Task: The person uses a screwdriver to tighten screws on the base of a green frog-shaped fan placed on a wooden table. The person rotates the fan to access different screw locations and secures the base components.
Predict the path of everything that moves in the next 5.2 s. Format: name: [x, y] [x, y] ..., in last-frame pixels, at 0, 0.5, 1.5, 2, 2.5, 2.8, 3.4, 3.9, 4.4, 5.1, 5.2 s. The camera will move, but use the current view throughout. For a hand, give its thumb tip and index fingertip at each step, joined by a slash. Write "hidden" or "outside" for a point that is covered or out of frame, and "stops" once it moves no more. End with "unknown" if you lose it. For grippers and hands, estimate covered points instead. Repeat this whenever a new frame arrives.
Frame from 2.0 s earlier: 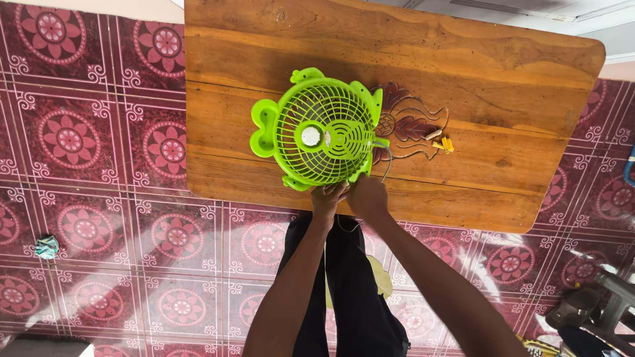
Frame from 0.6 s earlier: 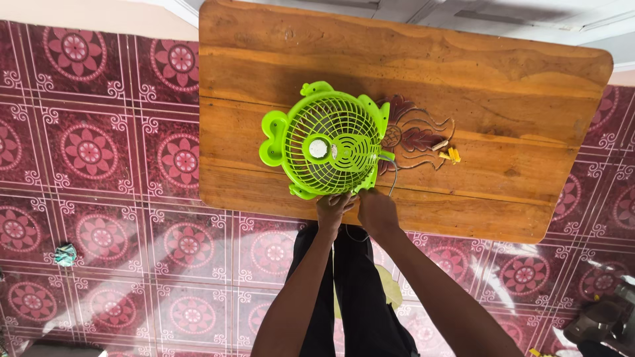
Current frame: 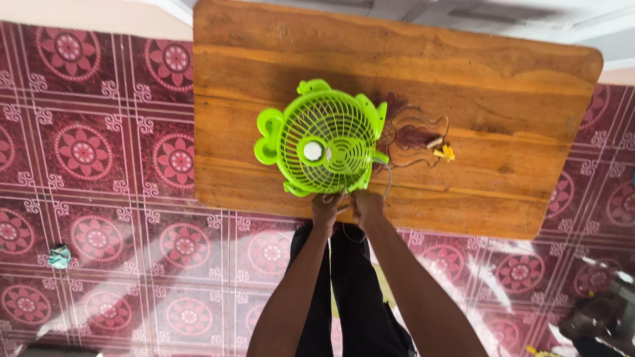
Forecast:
green frog-shaped fan: [324, 141] [324, 141] [324, 141] [320, 134] [334, 136] [325, 138] [320, 123] [347, 112] [340, 124] [341, 134] [340, 136]
dark-handled screwdriver: [350, 195] [349, 192] [354, 201] [393, 188] [386, 175] [423, 173] [398, 154] [399, 169] stops
left hand: [343, 190]/[342, 188] [344, 190]/[342, 188] [343, 186]/[342, 183] [252, 136]/[253, 131] [281, 130]/[272, 121] [273, 133]/[258, 122] [307, 134]/[274, 133] [343, 102]/[289, 56] [321, 98]/[283, 100] [312, 94]/[288, 83] [311, 93]/[290, 79]
right hand: [357, 188]/[352, 194] [361, 206]/[359, 199] [356, 192]/[347, 197] [378, 187]/[387, 201] [384, 175]/[376, 178] [412, 171]/[416, 174] [386, 159]/[395, 155] [355, 217]/[357, 215] [365, 216]/[361, 217] [380, 221]/[374, 223] [376, 235]/[375, 235]

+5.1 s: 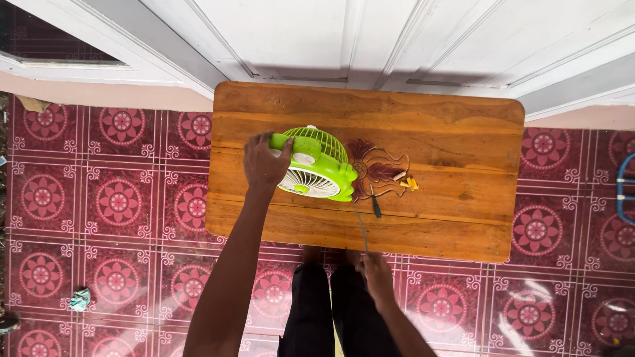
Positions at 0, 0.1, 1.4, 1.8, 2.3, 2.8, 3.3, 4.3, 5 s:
green frog-shaped fan: [313, 167] [312, 169] [300, 158] [292, 134] [312, 214] [310, 230] [306, 156] [319, 171] [318, 158]
left hand: [291, 141]/[273, 135] [290, 140]/[275, 132] [254, 159]/[244, 171] [231, 150]/[240, 153] [240, 166]/[253, 163] [247, 178]/[247, 170] [242, 137]/[241, 142] [314, 128]/[295, 113] [325, 153]/[304, 117]
right hand: [365, 256]/[361, 260] [363, 271]/[363, 272] [274, 273]/[267, 249] [342, 258]/[335, 262] [368, 224]/[373, 222] [405, 174]/[431, 169] [352, 161]/[352, 157] [327, 200]/[330, 203] [327, 184]/[326, 193]

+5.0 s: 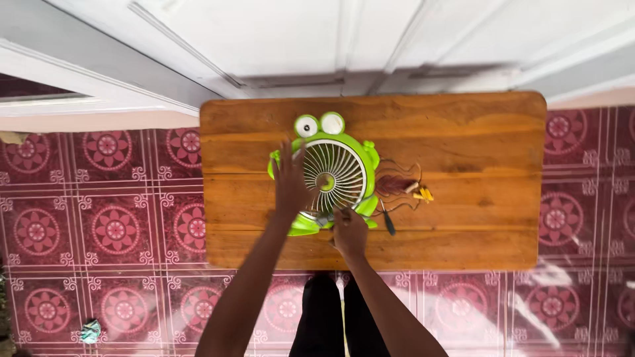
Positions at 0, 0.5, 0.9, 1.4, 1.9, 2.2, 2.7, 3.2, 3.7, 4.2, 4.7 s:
dark-handled screwdriver: [388, 220] [376, 218] [388, 212] [313, 188] [320, 195] stops
left hand: [327, 177]/[301, 142] [322, 223]/[320, 205] [322, 226]/[317, 205] [321, 229]/[315, 206] [319, 231]/[312, 205] [317, 229]/[311, 203] [311, 228]/[314, 204] [309, 231]/[313, 204] [311, 240]/[303, 214] [323, 262]/[301, 224] [320, 236]/[304, 201]
right hand: [332, 208]/[331, 217] [380, 220]/[390, 218] [387, 217]/[394, 215] [331, 182]/[331, 170] [392, 191]/[400, 179] [397, 241]/[403, 239] [350, 235]/[346, 227] [343, 233]/[346, 225] [355, 240]/[357, 227] [357, 239]/[364, 207] [355, 233]/[363, 203]

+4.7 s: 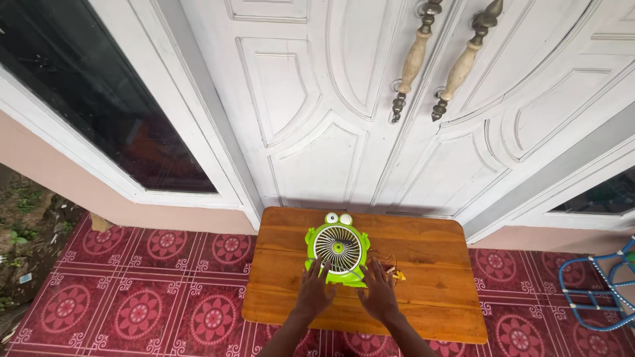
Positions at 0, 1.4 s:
left hand: [336, 284]/[328, 257] [212, 234]/[186, 191]
right hand: [358, 287]/[363, 263] [498, 268]/[517, 212]

